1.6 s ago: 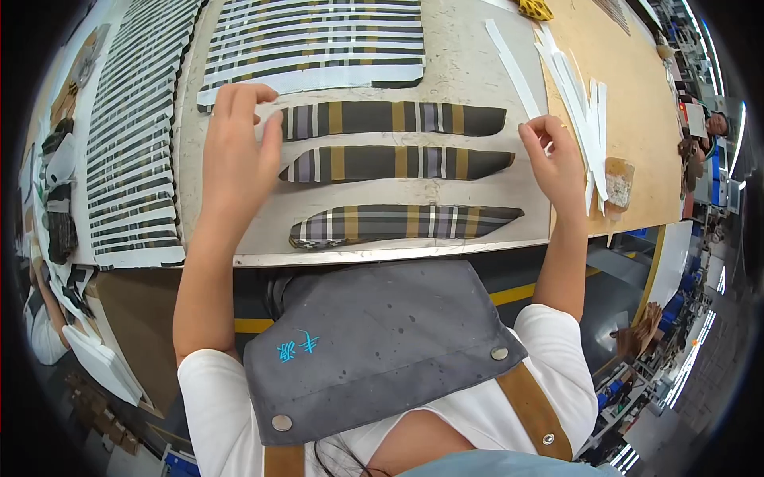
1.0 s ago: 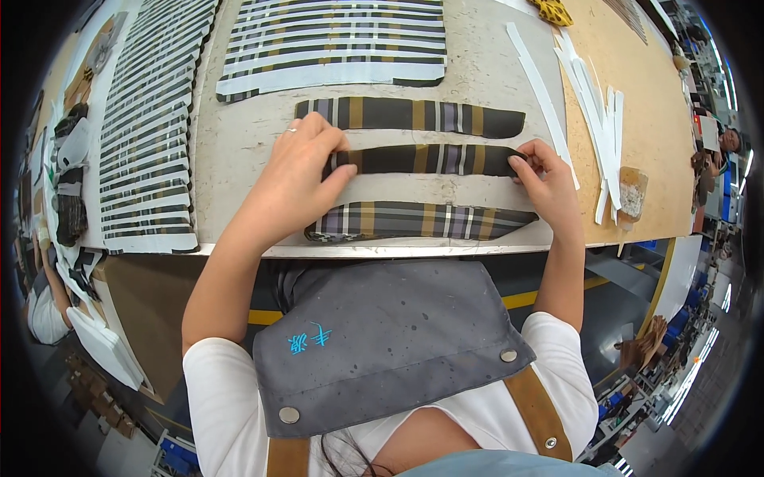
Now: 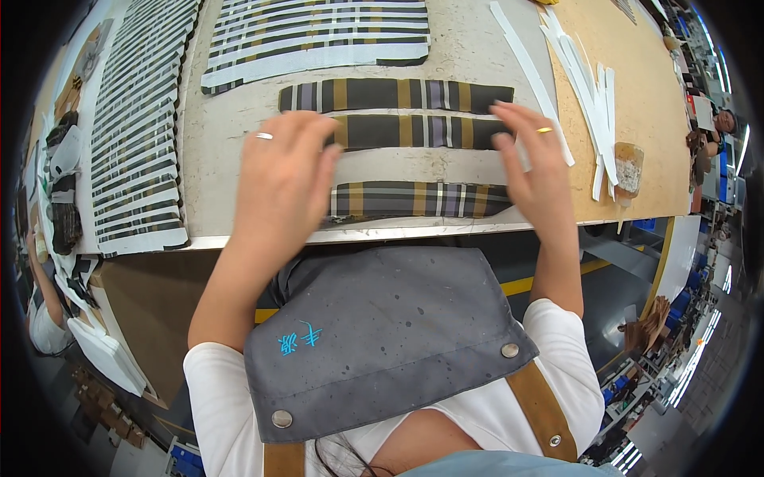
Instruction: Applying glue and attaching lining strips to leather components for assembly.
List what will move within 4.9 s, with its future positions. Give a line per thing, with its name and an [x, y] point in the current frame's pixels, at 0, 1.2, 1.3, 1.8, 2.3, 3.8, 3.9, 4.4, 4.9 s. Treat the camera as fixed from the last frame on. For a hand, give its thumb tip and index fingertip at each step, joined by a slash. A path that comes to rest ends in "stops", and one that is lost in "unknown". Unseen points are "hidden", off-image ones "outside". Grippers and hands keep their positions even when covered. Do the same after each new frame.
plaid fabric strip with grey stripe: [412, 199] [412, 199] [412, 199] [395, 210] [405, 178] [406, 170] stops
glue squeeze bottle: [627, 171] [627, 171] [627, 171] [627, 171] [627, 171] [656, 163] [660, 142] [553, 24] [562, 22]
left hand: [320, 149]/[319, 127] [356, 233]/[366, 195] [355, 234]/[365, 198] [352, 225]/[361, 213] [302, 178]/[302, 167] [306, 139]/[311, 117] [304, 139]/[311, 117] [299, 140]/[309, 123] [281, 111]/[281, 85]
right hand: [502, 138]/[506, 111] [413, 231]/[403, 196] [410, 231]/[401, 198] [411, 227]/[408, 213] [513, 182]/[513, 168] [673, 161]/[653, 145] [680, 151]/[654, 121] [588, 24]/[554, 20] [587, 48]/[563, 26]

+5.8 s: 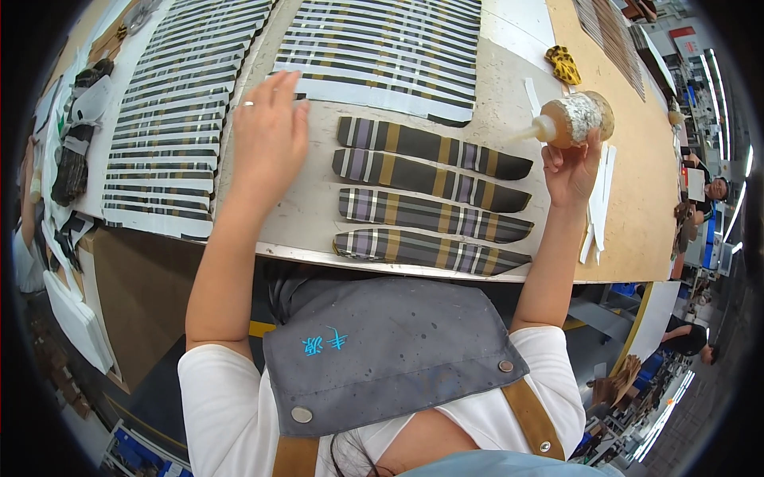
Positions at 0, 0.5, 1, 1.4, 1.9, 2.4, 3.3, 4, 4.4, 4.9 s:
glue squeeze bottle: [573, 120] [561, 159] [570, 162] stops
left hand: [300, 105]/[295, 74] [274, 82]/[265, 59] [273, 85]/[265, 64] [273, 83]/[267, 67] [272, 84]/[268, 73] [270, 80]/[267, 66] [267, 84]/[261, 72] [268, 78]/[261, 70] [268, 78]/[261, 69] [269, 81]/[264, 75]
right hand: [598, 135]/[574, 117] [556, 144]/[576, 124] [467, 113]/[479, 97] stops

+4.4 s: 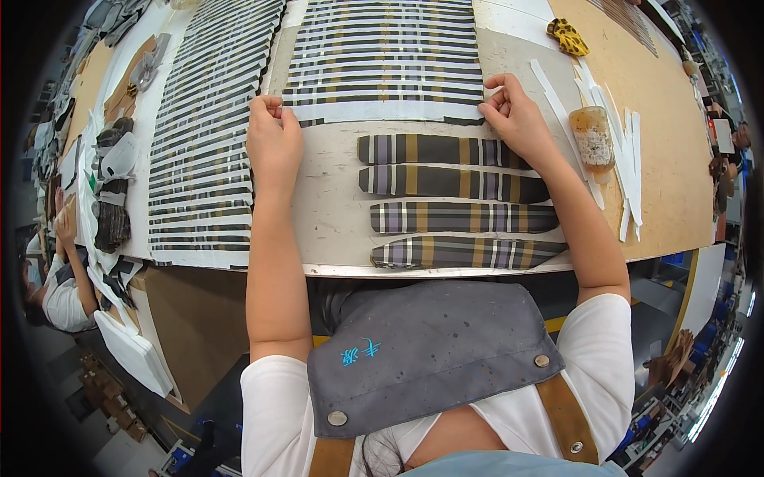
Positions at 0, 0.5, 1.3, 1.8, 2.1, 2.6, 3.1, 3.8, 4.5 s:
glue squeeze bottle: [591, 140] [591, 140] [591, 140] [591, 140] [591, 140] [591, 140] [605, 131] [622, 121] [525, 86]
left hand: [284, 111]/[276, 103] [285, 113]/[280, 108] [284, 109]/[280, 98] [324, 118]/[326, 109] [325, 113]/[324, 103] [324, 111]/[322, 106] [314, 113]/[312, 101] [374, 178]/[379, 161] [373, 177]/[383, 165]
right hand: [482, 108]/[487, 88] [484, 107]/[487, 89] [401, 127]/[387, 110] [389, 105]/[375, 84] [355, 119]/[334, 92] [478, 105]/[461, 75] [539, 101]/[537, 75] [630, 119]/[610, 113] [555, 78]/[527, 66]

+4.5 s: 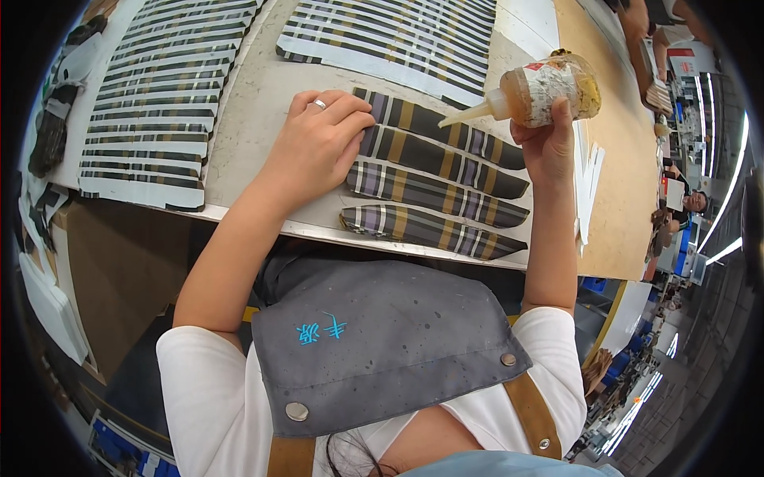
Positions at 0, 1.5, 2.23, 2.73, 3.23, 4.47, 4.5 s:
glue squeeze bottle: [543, 92] [478, 73] [541, 124] [567, 140] [484, 50] [559, 118] [563, 122]
right hand: [564, 96]/[535, 77] [461, 101]/[481, 70] [509, 143]/[538, 111] [550, 148]/[573, 130] [486, 58]/[484, 43] [522, 130]/[562, 105] [526, 133]/[566, 109]

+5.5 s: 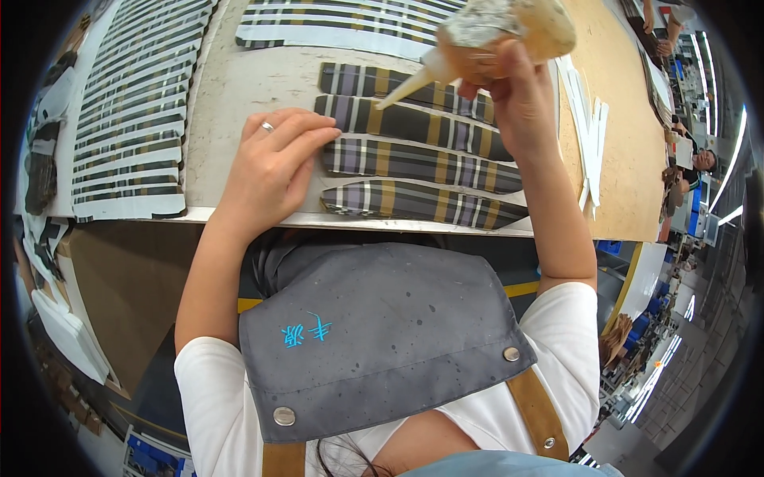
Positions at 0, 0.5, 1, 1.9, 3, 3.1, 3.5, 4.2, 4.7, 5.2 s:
plaid fabric strip with grey stripe: [421, 163] [421, 163] [421, 163] [421, 163] [421, 163] [421, 163] [421, 163] [427, 161] [439, 159] [441, 162]
glue squeeze bottle: [495, 33] [376, 24] [481, 64] [597, 136] [482, 78] [499, 85] [552, 117] [693, 159] [615, 205] [610, 214]
left hand: [308, 150]/[329, 134] [312, 156]/[334, 135] [309, 151]/[332, 135] [293, 150]/[323, 133] [302, 154]/[330, 135] [301, 154]/[329, 135] [293, 152]/[325, 134] [297, 152]/[326, 135] [342, 164]/[367, 148] [364, 154]/[387, 140]
right hand: [518, 47]/[489, 32] [365, 73]/[382, 22] [451, 105]/[480, 52] [582, 140]/[611, 125] [450, 128]/[478, 70] [467, 134]/[496, 81] [507, 149]/[549, 97] [709, 179]/[682, 131] [609, 202]/[620, 204] [517, 177]/[527, 166]

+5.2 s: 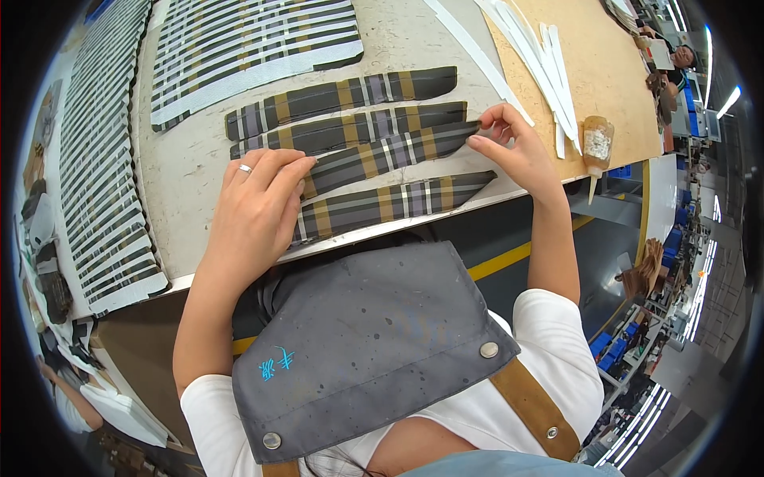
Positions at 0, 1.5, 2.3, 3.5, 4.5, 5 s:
plaid fabric strip with grey stripe: [376, 157] [366, 170] stops
white lining strip: [480, 57] [478, 55] [320, 148] [324, 141] [347, 135] [348, 135]
left hand: [292, 184]/[306, 162] [312, 196]/[316, 168] [270, 154]/[274, 129] [272, 158]/[266, 149] [333, 189]/[337, 151] [328, 185]/[338, 153]
right hand: [472, 140]/[481, 124] [489, 64]/[493, 63] [386, 129]/[385, 117] [376, 126]/[386, 122] [438, 122]/[438, 105] [442, 124]/[438, 108]

